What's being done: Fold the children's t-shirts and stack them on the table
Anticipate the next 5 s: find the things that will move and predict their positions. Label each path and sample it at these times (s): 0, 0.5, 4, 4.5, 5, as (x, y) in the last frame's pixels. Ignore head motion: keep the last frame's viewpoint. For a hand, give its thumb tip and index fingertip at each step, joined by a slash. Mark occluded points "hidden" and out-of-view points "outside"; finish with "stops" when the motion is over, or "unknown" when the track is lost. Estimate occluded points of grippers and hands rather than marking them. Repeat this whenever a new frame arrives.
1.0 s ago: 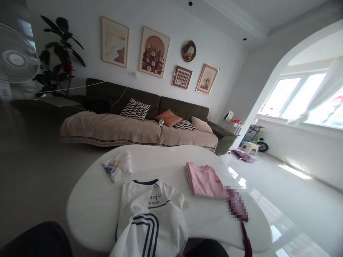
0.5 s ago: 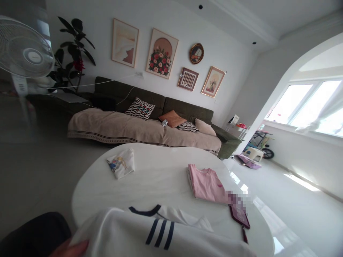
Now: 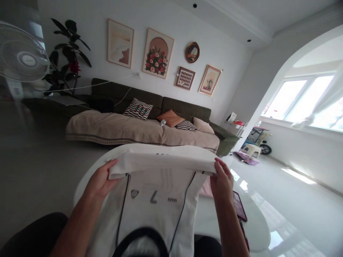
white number 7 jersey with navy trim: (153, 207) (151, 192) stops
left hand: (118, 162)/(122, 155) (115, 203)/(113, 199) unknown
right hand: (221, 159)/(218, 154) (192, 211)/(192, 212) (181, 200)/(181, 186) (169, 212)/(173, 200) (173, 184)/(173, 177)

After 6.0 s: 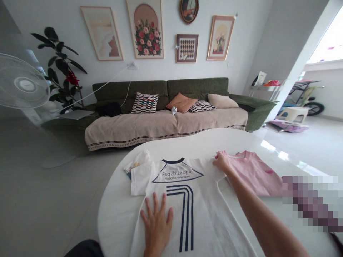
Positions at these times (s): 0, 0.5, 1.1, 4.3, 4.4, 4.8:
white number 7 jersey with navy trim: (181, 207) (171, 212) (175, 219) (183, 198) (183, 198) (189, 198)
right hand: (213, 156)/(212, 156) (169, 167)/(167, 160) (228, 245)/(227, 241) (193, 181)/(195, 170) (193, 190)/(196, 177) (155, 251)/(158, 238)

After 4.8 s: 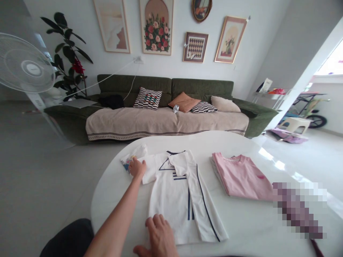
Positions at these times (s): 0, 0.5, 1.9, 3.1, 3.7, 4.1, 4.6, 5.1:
white number 7 jersey with navy trim: (181, 193) (184, 192) (183, 195) (185, 232) (186, 211) (184, 205) (190, 166) (185, 206)
left hand: (143, 160)/(137, 158) (148, 151)/(147, 152) (188, 178)/(184, 167) outside/(163, 255) (166, 186)/(170, 179) (167, 181)/(166, 177) (167, 171)/(168, 165) (162, 192)/(165, 187)
right hand: (144, 237)/(147, 226) (175, 217)/(166, 214) (180, 226)/(183, 204) outside (204, 189)/(198, 182) (201, 185)/(198, 179) (221, 178)/(219, 172) (206, 225)/(203, 227)

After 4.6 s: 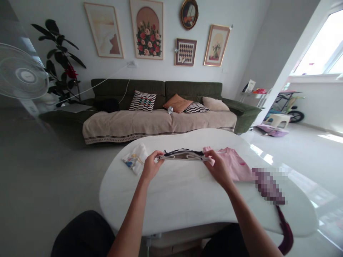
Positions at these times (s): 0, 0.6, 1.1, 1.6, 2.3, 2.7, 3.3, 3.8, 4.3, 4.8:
white number 7 jersey with navy trim: (182, 156) (180, 188) (181, 188) (181, 188) (173, 195) (174, 194) (178, 193) (182, 196) (182, 191) (190, 198)
left hand: (163, 161)/(164, 157) (160, 180)/(163, 176) (168, 166)/(168, 167) unknown
right hand: (205, 162)/(204, 158) (195, 199)/(194, 202) (174, 202)/(169, 190) (174, 204)/(170, 191) (181, 194)/(182, 185) (177, 184)/(168, 178) (184, 208)/(181, 194) (198, 178)/(199, 174) (198, 173)/(199, 171) (204, 196)/(203, 194)

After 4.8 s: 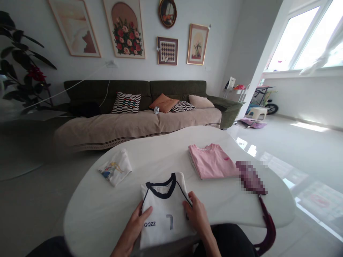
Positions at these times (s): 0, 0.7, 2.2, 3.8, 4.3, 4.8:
white number 7 jersey with navy trim: (166, 211) (213, 160) stops
white t-shirt with cartoon print: (116, 167) (116, 167) (155, 181) hidden hidden (180, 143)
left hand: (152, 205)/(151, 198) (206, 163)/(198, 156) (128, 187)/(136, 183) unknown
right hand: (187, 202)/(186, 199) (227, 159)/(227, 155) (163, 210)/(164, 188) unknown

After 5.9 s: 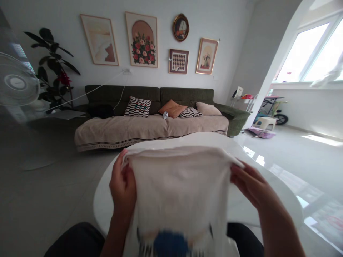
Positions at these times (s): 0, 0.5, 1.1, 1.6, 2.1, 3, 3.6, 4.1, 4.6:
white t-shirt with cartoon print: (180, 200) (174, 158) (166, 180) (167, 187) stops
left hand: (131, 165)/(124, 150) (140, 177)/(143, 174) (161, 192)/(160, 183) (158, 202)/(156, 189) stops
right hand: (229, 157)/(221, 155) (211, 182)/(207, 175) (184, 193)/(180, 187) (191, 167)/(188, 163) (182, 161)/(180, 158) (177, 160)/(182, 155) (174, 165)/(178, 158) (180, 191)/(184, 179) unknown

